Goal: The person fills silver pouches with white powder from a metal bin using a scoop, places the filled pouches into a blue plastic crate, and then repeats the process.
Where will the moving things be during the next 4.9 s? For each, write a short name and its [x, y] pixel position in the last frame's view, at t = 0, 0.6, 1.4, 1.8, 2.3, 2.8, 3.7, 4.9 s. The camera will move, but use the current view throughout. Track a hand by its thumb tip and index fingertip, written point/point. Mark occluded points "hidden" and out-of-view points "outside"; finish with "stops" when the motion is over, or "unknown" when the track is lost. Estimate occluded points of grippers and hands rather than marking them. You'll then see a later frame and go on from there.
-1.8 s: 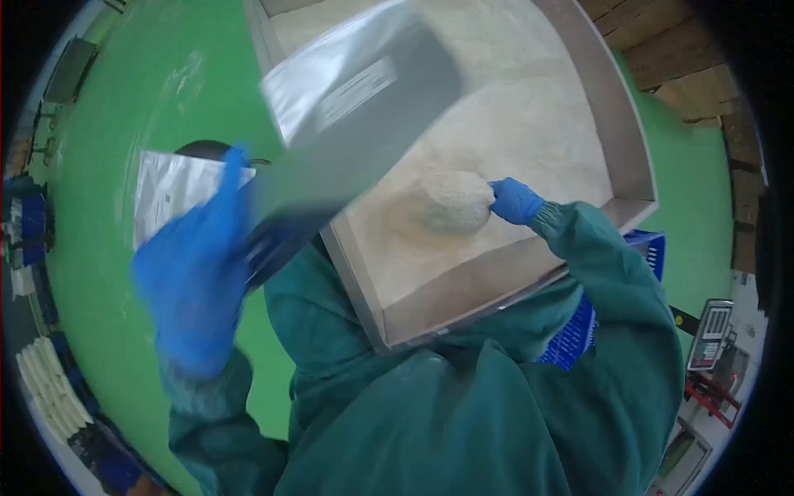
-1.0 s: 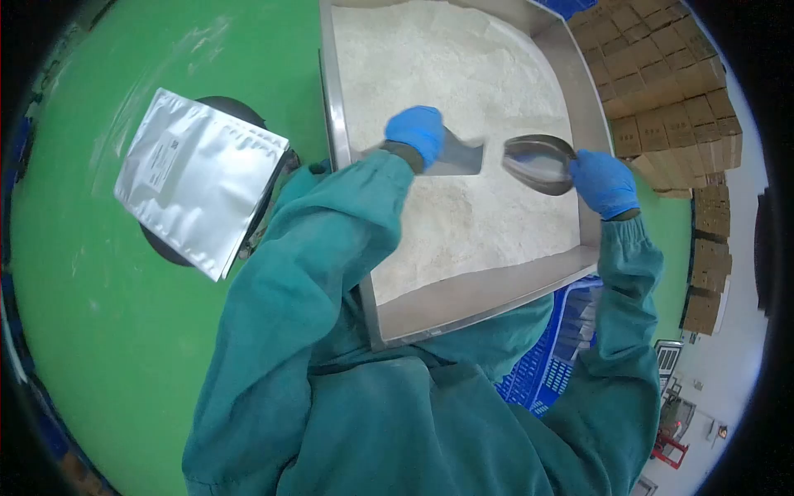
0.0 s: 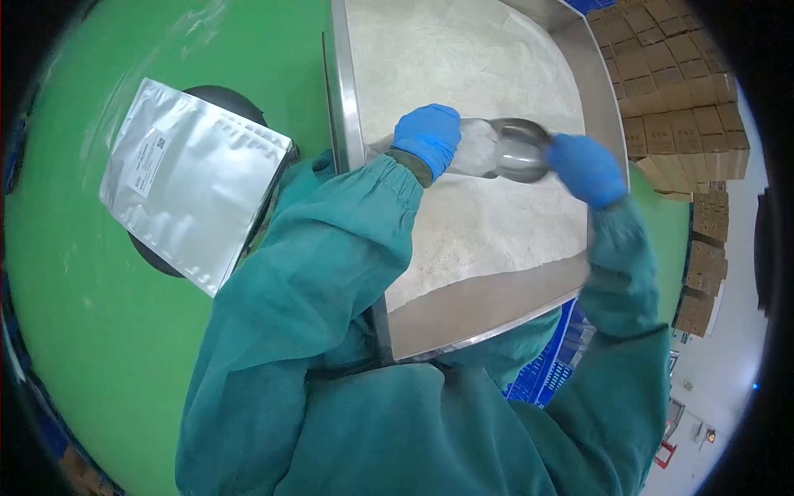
metal scoop: [511, 150] [436, 233] [498, 191] [446, 196] stops
silver foil pouch: [462, 153] [464, 147] [457, 149] [520, 217] [609, 363] [637, 446] [552, 365] hidden
left hand: [450, 131]/[444, 131] [444, 125]/[440, 120] [446, 122]/[438, 120] [497, 247]/[460, 244] [659, 375]/[628, 401] [671, 348]/[651, 323] [543, 180]/[527, 187] unknown
right hand: [555, 159]/[558, 155] [472, 218]/[474, 220] [529, 166]/[547, 152] [593, 255]/[590, 275] [636, 416]/[652, 392] [648, 468]/[644, 462] [583, 368]/[575, 374] unknown

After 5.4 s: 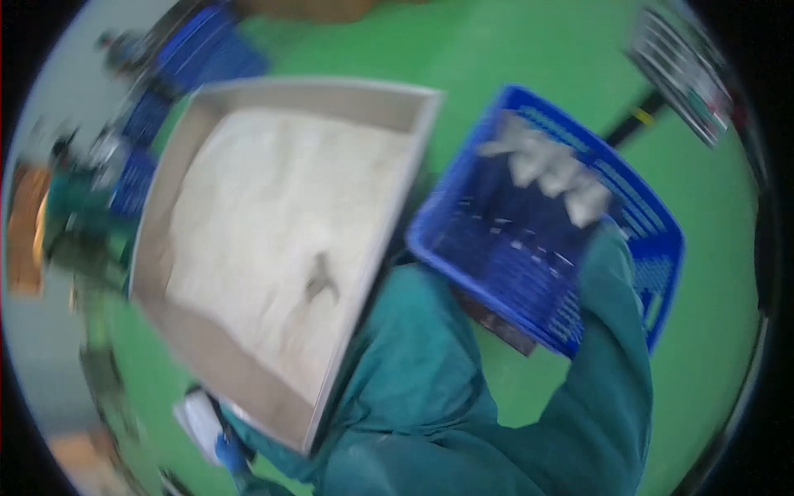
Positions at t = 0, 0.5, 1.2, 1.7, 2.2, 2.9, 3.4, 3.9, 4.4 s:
metal scoop: [321, 283] [321, 283] [318, 278] [313, 289] [308, 304] [327, 247] [301, 295] [267, 229] [343, 310]
silver foil pouch: [202, 424] [132, 387] [172, 300] [175, 289] [189, 298] [221, 326] [218, 321] [222, 327] [215, 322]
left hand: [226, 437]/[226, 440] [142, 430]/[141, 428] [174, 321]/[174, 318] [176, 317]/[171, 309] [204, 316]/[199, 311] [206, 325]/[211, 324] stops
right hand: [578, 204]/[580, 199] [580, 156]/[576, 144] [290, 258]/[297, 249] [285, 237]/[289, 231] [274, 312]/[278, 302] [294, 262]/[300, 251] [248, 302]/[254, 297] [219, 265]/[222, 254] [296, 309]/[301, 304]

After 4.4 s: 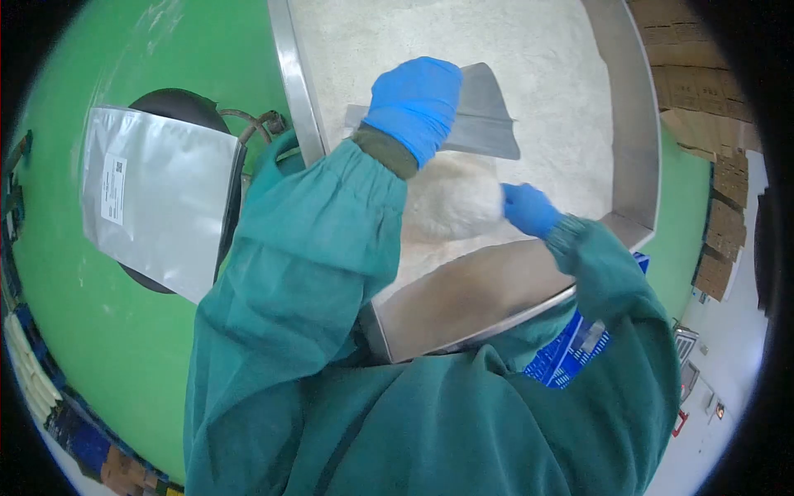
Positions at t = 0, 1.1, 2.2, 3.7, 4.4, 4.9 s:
metal scoop: [459, 205] [456, 165] stops
silver foil pouch: [475, 115] [634, 365] [633, 489] [551, 334] [597, 365] [606, 462]
left hand: [444, 91]/[439, 88] [484, 183]/[425, 198] [674, 446]/[690, 413] [630, 286]/[633, 265] [678, 338]/[676, 322] [357, 206]/[358, 161]
right hand: [506, 202]/[503, 197] [621, 212]/[612, 236] [644, 479]/[644, 470] [541, 325]/[532, 326] [613, 380]/[612, 368] [664, 413]/[667, 408]

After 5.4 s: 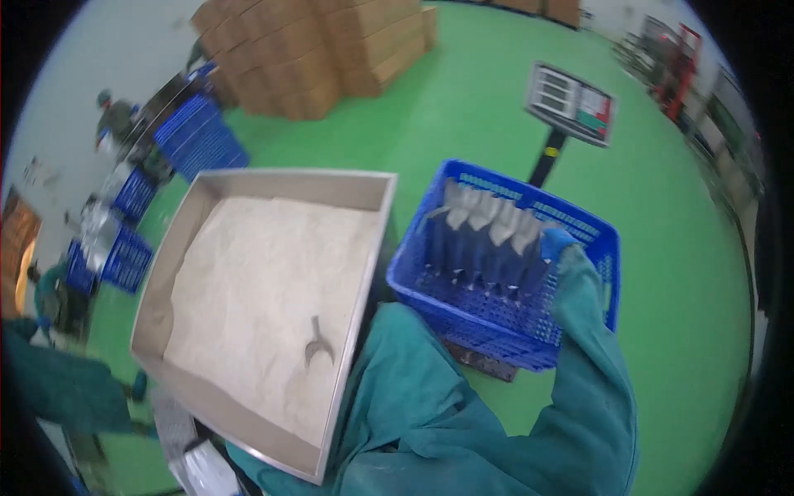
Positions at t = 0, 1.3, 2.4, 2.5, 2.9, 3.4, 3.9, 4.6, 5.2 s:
metal scoop: [319, 346] [304, 353] [320, 322] [323, 330] [336, 367] [285, 335] [340, 335] [262, 326] [346, 371]
silver foil pouch: [207, 471] [190, 346] [211, 333] [210, 334] [211, 342] [245, 392] [245, 362] [252, 365] [245, 361]
left hand: outside/[238, 494] [175, 374]/[175, 369] [193, 366]/[194, 362] [193, 366]/[194, 363] [195, 365]/[195, 365] [234, 375]/[236, 375] [218, 377]/[220, 377] stops
right hand: [549, 237]/[550, 237] [279, 353]/[281, 343] [293, 325]/[296, 314] [286, 334]/[288, 324] [310, 363]/[318, 359] [249, 356]/[258, 342] [307, 343]/[311, 337] [220, 348]/[226, 335] [306, 371]/[310, 364]

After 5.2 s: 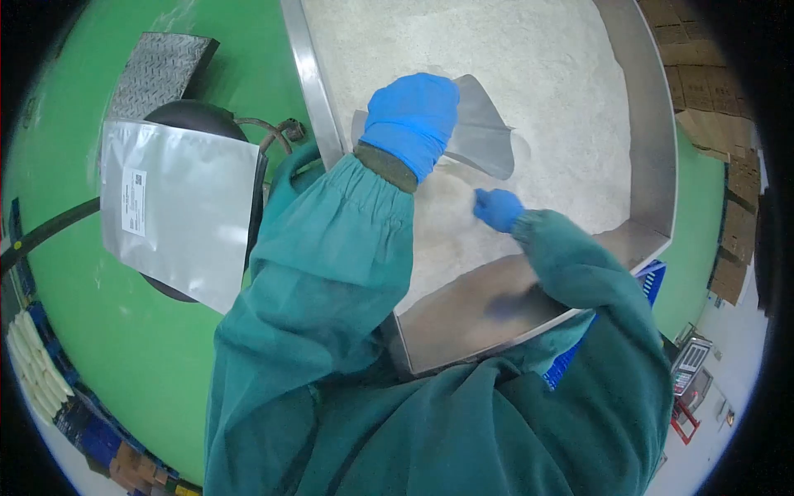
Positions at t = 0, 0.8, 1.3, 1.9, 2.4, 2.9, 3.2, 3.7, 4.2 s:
metal scoop: [447, 205] [524, 188] [463, 188] stops
silver foil pouch: [473, 128] [471, 138] [585, 297] [629, 451] [655, 457] [662, 486] hidden [119, 475] [296, 394]
left hand: [438, 106]/[435, 102] [444, 115]/[435, 111] [512, 334]/[482, 321] [691, 444]/[686, 438] [647, 404]/[632, 395] [562, 469]/[622, 375] [189, 479]/[166, 382] [153, 432]/[135, 382] [424, 340]/[362, 246]
right hand: [478, 207]/[481, 201] [565, 177]/[578, 152] [632, 304]/[623, 314] [644, 445]/[656, 421] [665, 456]/[665, 451] unknown

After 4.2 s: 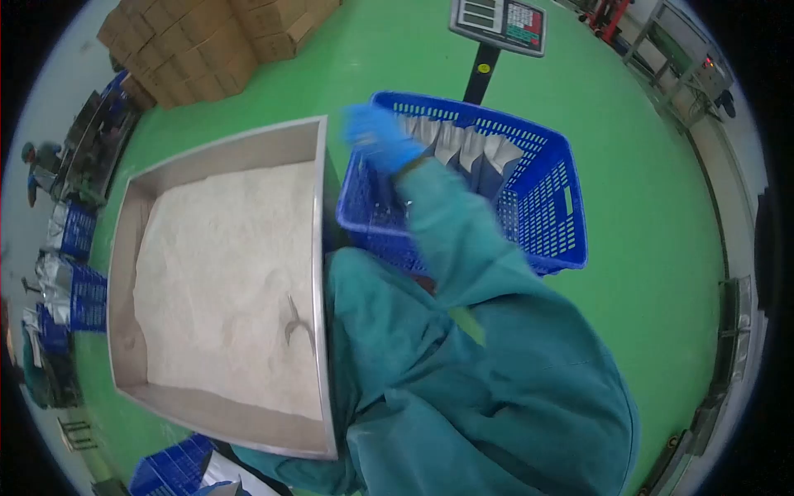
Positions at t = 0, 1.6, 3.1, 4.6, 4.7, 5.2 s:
silver foil pouch: [221, 489] hidden [544, 179] [515, 179] [514, 176] [593, 180]
left hand: [209, 451]/[204, 445] [210, 418]/[206, 374] [258, 260]/[259, 253] [381, 147]/[358, 138] [374, 137]/[344, 119] [352, 288]/[257, 239]
right hand: [353, 131]/[355, 137] [133, 445]/[136, 383] [556, 150]/[565, 164] [529, 174]/[511, 175] [534, 162]/[518, 170] [317, 204]/[285, 246]

